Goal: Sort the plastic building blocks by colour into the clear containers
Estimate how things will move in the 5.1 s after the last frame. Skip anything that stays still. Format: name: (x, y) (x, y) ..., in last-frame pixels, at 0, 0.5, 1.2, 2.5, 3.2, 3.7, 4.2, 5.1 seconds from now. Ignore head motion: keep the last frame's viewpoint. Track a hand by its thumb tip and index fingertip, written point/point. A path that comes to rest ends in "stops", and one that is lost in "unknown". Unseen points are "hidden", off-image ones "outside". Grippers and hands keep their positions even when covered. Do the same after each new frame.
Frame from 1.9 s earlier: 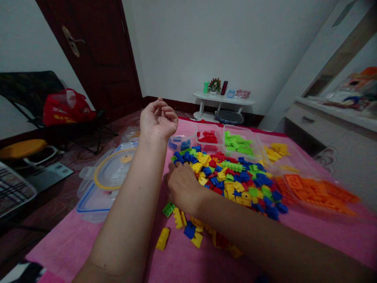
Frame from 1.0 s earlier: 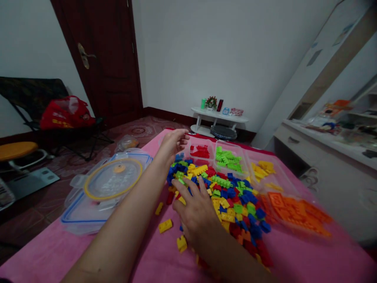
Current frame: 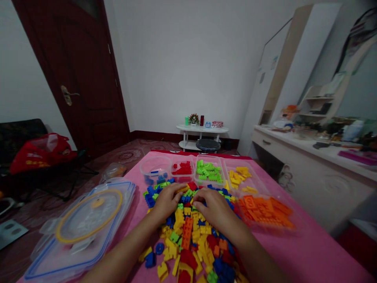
long yellow brick: (179, 193) (179, 193) (197, 205) hidden hidden hidden hidden hidden
long orange brick: (187, 233) (187, 233) (187, 233) (187, 233) (188, 232) (209, 205) hidden hidden
left hand: (183, 193)/(188, 187) (187, 193)/(190, 194) (174, 225)/(182, 216) (188, 201)/(193, 201) (189, 233)/(192, 215) (191, 198)/(191, 198) (156, 213)/(159, 207) (160, 213)/(171, 202)
right hand: (197, 203)/(194, 202) (190, 205)/(183, 188) (201, 211)/(197, 211) unknown

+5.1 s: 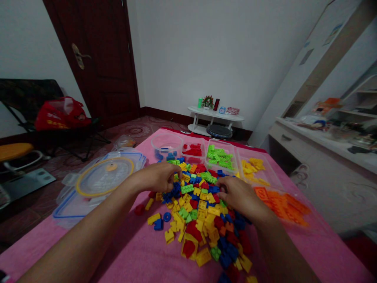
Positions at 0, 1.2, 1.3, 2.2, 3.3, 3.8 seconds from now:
long blue brick: (176, 189) (187, 181) (188, 180) (186, 163) (173, 135) (168, 147)
long yellow brick: hidden (198, 177) (196, 179) hidden (203, 191) (202, 193)
right hand: (221, 194)/(219, 192) (203, 187)/(199, 183) (204, 187)/(202, 184) (199, 187)/(198, 180) (220, 168)/(217, 162) (203, 194)/(196, 185)

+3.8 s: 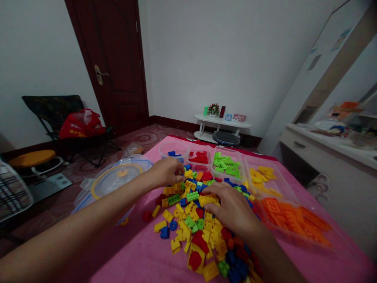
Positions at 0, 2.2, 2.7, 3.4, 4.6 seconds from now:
left hand: (183, 179)/(184, 175) (219, 186)/(227, 184) (199, 180)/(202, 179) (178, 193)/(183, 188) (198, 171)/(199, 169)

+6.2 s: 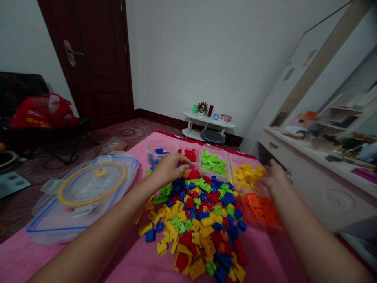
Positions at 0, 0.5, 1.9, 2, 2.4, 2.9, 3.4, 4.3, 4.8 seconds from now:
long green brick: hidden (202, 183) (205, 189) (208, 186) (207, 185) (207, 181) (204, 180) (220, 166) hidden
small green brick: hidden hidden (180, 176) (180, 175) (182, 172) (185, 170) (187, 167) (224, 167) hidden
left hand: (188, 167)/(192, 165) (196, 183)/(202, 178) (190, 164)/(193, 167) (190, 163)/(193, 165) (195, 169)/(195, 167) (201, 173)/(196, 180) (182, 151)/(192, 157) (194, 159)/(198, 161) (189, 176)/(197, 170)
right hand: (266, 155)/(260, 157) (202, 186)/(198, 178) (202, 195)/(201, 186) (203, 191)/(202, 183) (200, 187)/(199, 181) (198, 182)/(200, 175) (207, 169)/(202, 169) (226, 160)/(223, 156) (202, 170)/(199, 165)

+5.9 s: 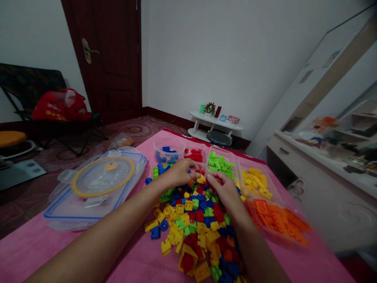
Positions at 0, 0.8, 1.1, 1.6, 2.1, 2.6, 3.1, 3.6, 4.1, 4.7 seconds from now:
handful of red bricks: (207, 186) (219, 177) (212, 182) (205, 184) (194, 151) hidden hidden hidden hidden hidden
handful of small red bricks: hidden hidden hidden hidden hidden hidden hidden (187, 192) (226, 188) (217, 209)
left hand: (199, 175)/(198, 174) (207, 170)/(208, 173) (206, 165)/(212, 175) (207, 172)/(216, 178) (203, 133)/(203, 139) (204, 138)/(208, 142) (184, 141)/(185, 143) (189, 151)/(190, 153) (176, 185)/(178, 186) (160, 200)/(161, 198)
right hand: (208, 176)/(206, 180) (211, 174)/(210, 170) (210, 173)/(209, 166) (226, 167)/(222, 162) (236, 165)/(230, 163) (161, 228)/(152, 216) (143, 211)/(138, 212) (188, 195)/(184, 187) (223, 187)/(217, 181) (218, 220)/(213, 210)

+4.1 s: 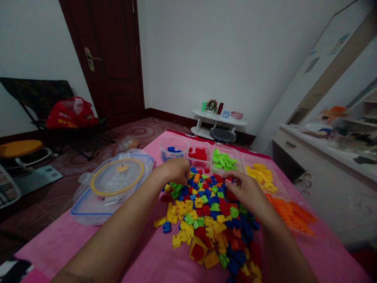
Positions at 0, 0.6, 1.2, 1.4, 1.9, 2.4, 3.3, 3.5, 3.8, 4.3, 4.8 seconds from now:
handful of small red bricks: (231, 184) (223, 203) (228, 193) (223, 193) (214, 185) (203, 154) hidden hidden hidden hidden hidden
small orange brick: hidden hidden hidden hidden hidden hidden hidden hidden hidden (202, 207) (231, 190)
left hand: (184, 182)/(185, 183) (170, 197)/(171, 195) (215, 185)/(213, 186) (216, 193)/(213, 193) (209, 170)/(216, 182) (209, 146)/(212, 150) (200, 185)/(204, 178) (203, 183)/(204, 178) (223, 176)/(222, 168) (213, 170)/(212, 172) (208, 175)/(208, 175)
right hand: (228, 183)/(222, 177) (224, 214)/(219, 204) (226, 198)/(222, 190) (222, 198)/(218, 195) (214, 188)/(210, 179) (238, 171)/(234, 169) (225, 187)/(220, 183) (220, 186)/(216, 181) (214, 184)/(212, 169) (201, 212)/(199, 209) (228, 193)/(224, 187)

